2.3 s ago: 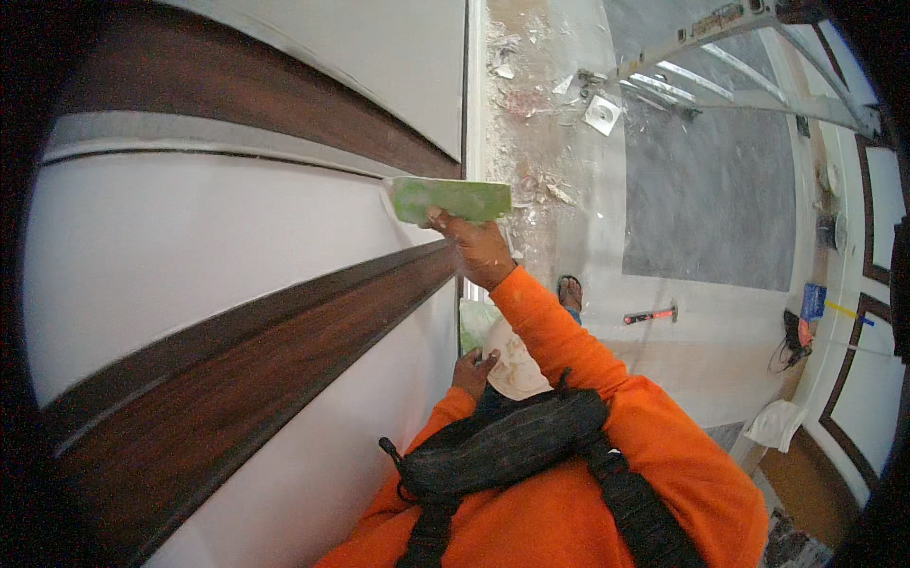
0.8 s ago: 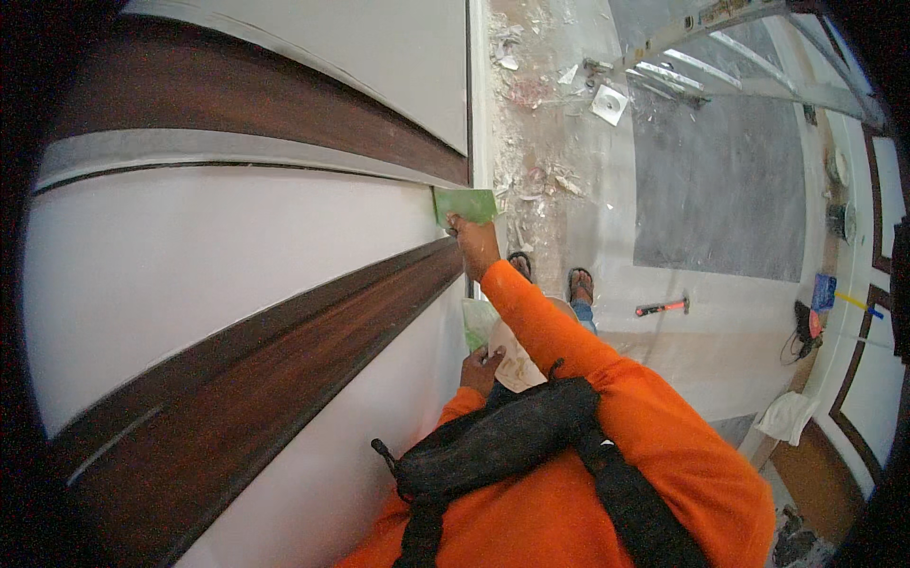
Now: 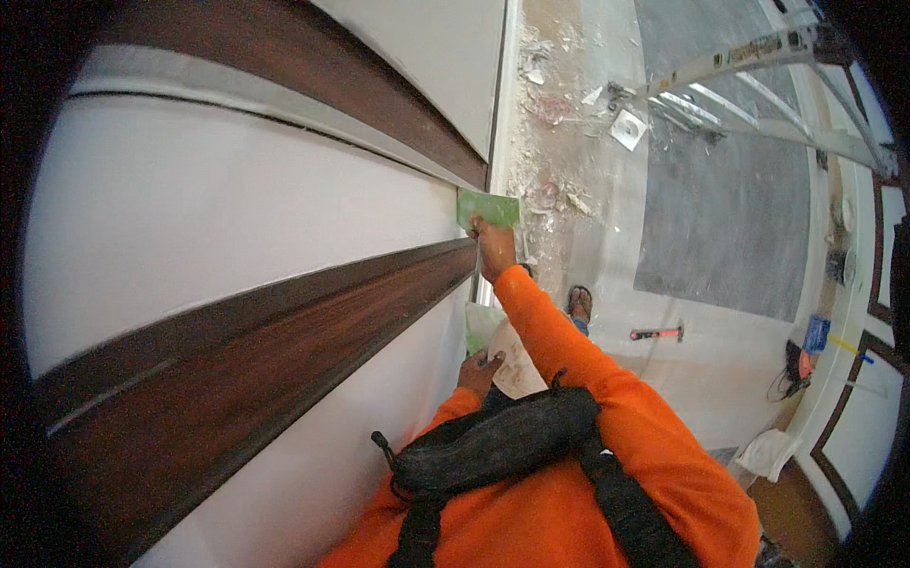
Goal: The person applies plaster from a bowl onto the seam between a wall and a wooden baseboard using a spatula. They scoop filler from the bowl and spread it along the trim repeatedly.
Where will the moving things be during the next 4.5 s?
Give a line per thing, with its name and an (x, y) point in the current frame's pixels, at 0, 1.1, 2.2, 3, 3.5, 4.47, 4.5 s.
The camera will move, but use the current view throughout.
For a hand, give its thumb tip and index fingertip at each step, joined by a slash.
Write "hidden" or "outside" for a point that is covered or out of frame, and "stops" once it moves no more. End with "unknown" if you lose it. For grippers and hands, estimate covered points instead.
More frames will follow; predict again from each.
small green plastic spatula: (488, 210) (651, 238) (574, 241) (739, 184) (664, 239) (535, 207) (520, 202)
round bowl of plaster: (518, 358) (569, 268) (614, 269) (625, 238) (596, 211) (557, 337) (554, 339)
wide green plastic scraper: (482, 325) (482, 226) (489, 199) (492, 155) (438, 162) (483, 317) (481, 319)
left hand: (504, 354)/(495, 353) (509, 275)/(518, 267) (501, 246)/(542, 240) (522, 220)/(549, 203) (492, 215)/(518, 195) (513, 341)/(514, 328) (507, 339)/(510, 332)
right hand: (474, 215)/(476, 214) (633, 256)/(631, 241) (580, 282)/(565, 247) (725, 207)/(718, 175) (669, 247)/(671, 231) (527, 212)/(514, 212) (511, 208)/(500, 210)

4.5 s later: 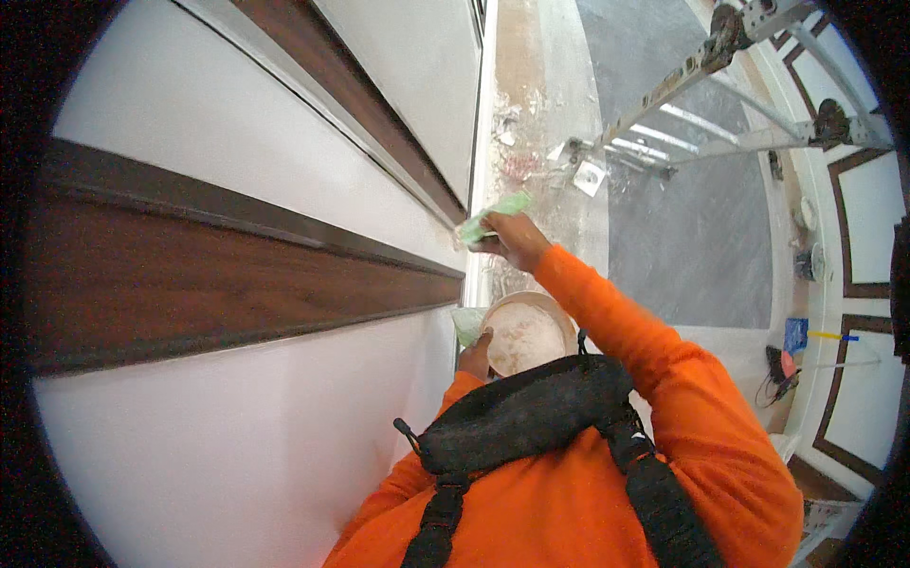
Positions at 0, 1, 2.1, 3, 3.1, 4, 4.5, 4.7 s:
small green plastic spatula: (492, 217) (471, 234) (473, 237) (471, 189) (497, 205) (495, 236) (463, 226) (482, 228)
round bowl of plaster: (529, 337) (497, 357) (499, 354) (509, 349) (513, 350) (505, 349) stops
wide green plastic scraper: (468, 324) (458, 339) stops
left hand: (490, 337)/(492, 336) (482, 365)/(480, 357) (477, 354)/(485, 362) (483, 351)/(486, 353) (481, 356)/(482, 354) (480, 353)/(487, 359) stops
right hand: (486, 221)/(479, 224) (461, 235)/(459, 231) (465, 241)/(462, 240) (461, 202)/(457, 204) (479, 213)/(475, 212) (484, 233)/(480, 233) (449, 233)/(450, 229) (468, 236)/(468, 232)

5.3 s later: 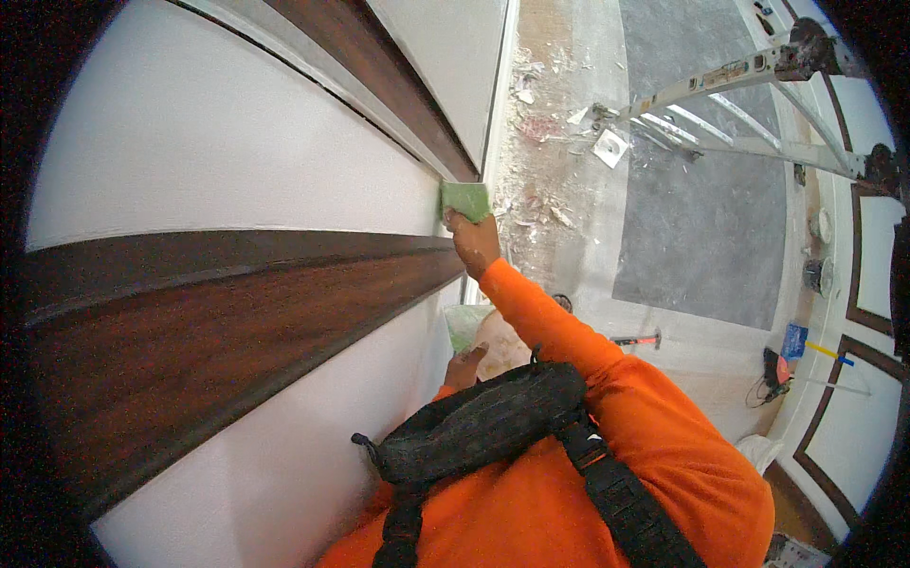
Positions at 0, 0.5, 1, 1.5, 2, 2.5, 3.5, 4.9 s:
small green plastic spatula: (465, 200) (485, 211) (499, 177) (476, 218) (487, 206) (510, 217) (500, 216) (484, 226)
left hand: (488, 344)/(490, 351) (490, 352)/(487, 351) (485, 345)/(491, 347) (484, 354)/(484, 351) (486, 361)/(483, 355) (475, 361)/(476, 359) (473, 362)/(473, 359) (487, 362)/(483, 369)
right hand: (457, 213)/(460, 208) (473, 216)/(475, 214) (485, 198)/(483, 186) (470, 226)/(469, 230) (473, 212)/(473, 205) (495, 220)/(494, 215) (484, 216)/(483, 213) (476, 238)/(483, 220)

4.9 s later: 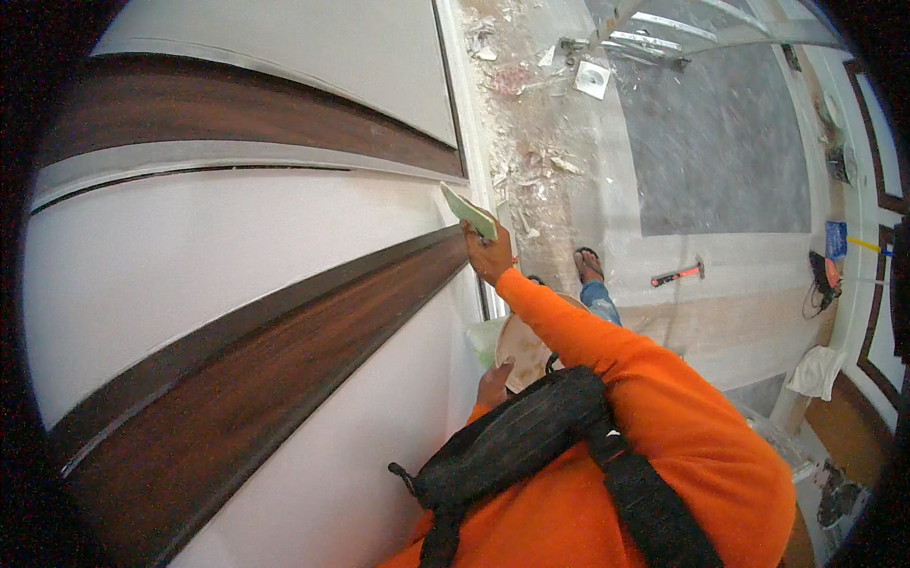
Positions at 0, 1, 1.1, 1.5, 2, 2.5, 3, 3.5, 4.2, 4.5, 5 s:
small green plastic spatula: (469, 212) (470, 195) (464, 187) (488, 183) (489, 171) (462, 189) (473, 193) (485, 175) (488, 190) (469, 187) (490, 192)
round bowl of plaster: (529, 349) (543, 350) (544, 352) (548, 347) (546, 350) (543, 351) (542, 350) (551, 345) (545, 348) stops
right hand: (465, 227)/(467, 205) (469, 206)/(469, 209) (463, 200)/(463, 203) (483, 180)/(479, 181) (488, 165)/(484, 164) (454, 200)/(453, 200) (470, 204)/(469, 199) (477, 192)/(473, 180) (482, 197)/(479, 193) (461, 198)/(462, 193) (483, 197)/(482, 193)

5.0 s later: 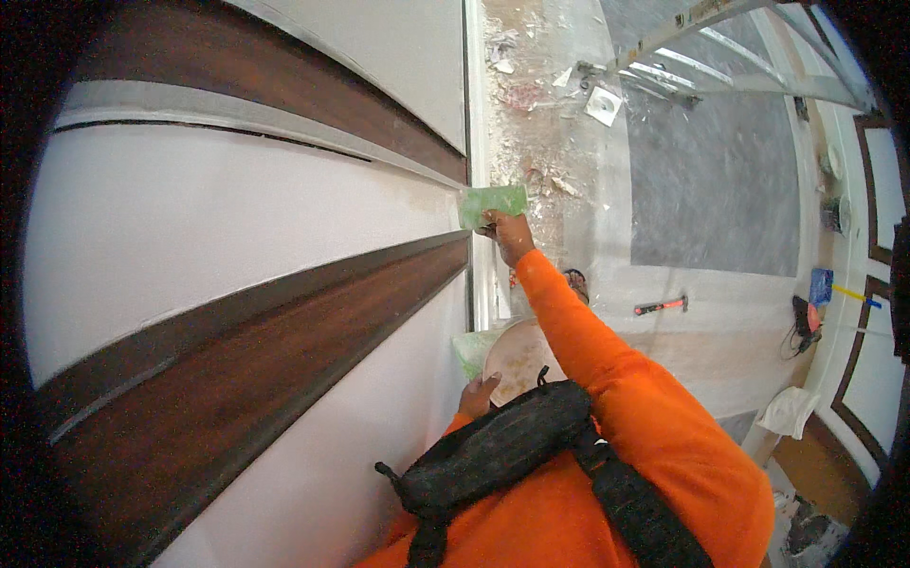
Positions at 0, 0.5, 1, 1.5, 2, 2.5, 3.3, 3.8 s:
small green plastic spatula: (492, 204) (472, 199) (464, 210) (466, 215) (479, 196) (473, 196) (461, 204) (478, 203)
right hand: (484, 208)/(484, 204) (473, 209)/(470, 204) (454, 220)/(458, 213) (469, 223)/(467, 218) (481, 205)/(479, 201) (466, 208)/(464, 205) (458, 218)/(454, 216) (473, 210)/(472, 207)

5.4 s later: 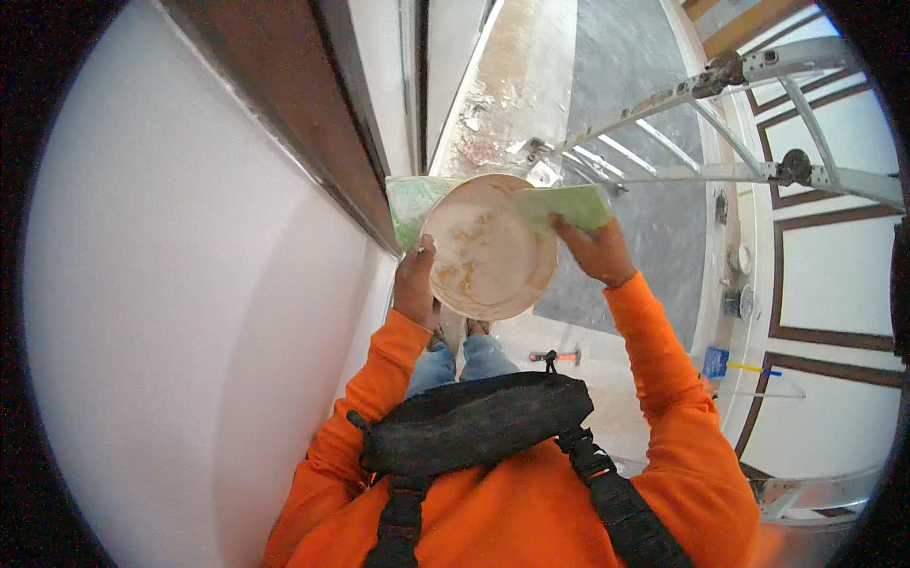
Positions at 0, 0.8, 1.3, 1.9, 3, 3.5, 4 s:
small green plastic spatula: (563, 207) (606, 221) (588, 205) (565, 181) (546, 211) (435, 116) (446, 124)
round bowl of plaster: (489, 247) (555, 260) (534, 229) (523, 230) (494, 266) (478, 322) (469, 304)
wide green plastic scraper: (414, 203) (503, 192) (468, 175) (452, 175) (426, 221) (429, 287) (428, 271)
left hand: (427, 239)/(446, 241) (506, 231)/(517, 226) (499, 246)/(493, 224) (473, 227)/(479, 219) (441, 253)/(457, 251) (448, 308)/(450, 312) (449, 291)/(453, 298)
right hand: (571, 219)/(565, 210) (612, 227)/(605, 211) (568, 216)/(569, 203) (547, 197)/(542, 185) (530, 221)/(522, 210) (426, 110)/(422, 118) (465, 123)/(456, 121)

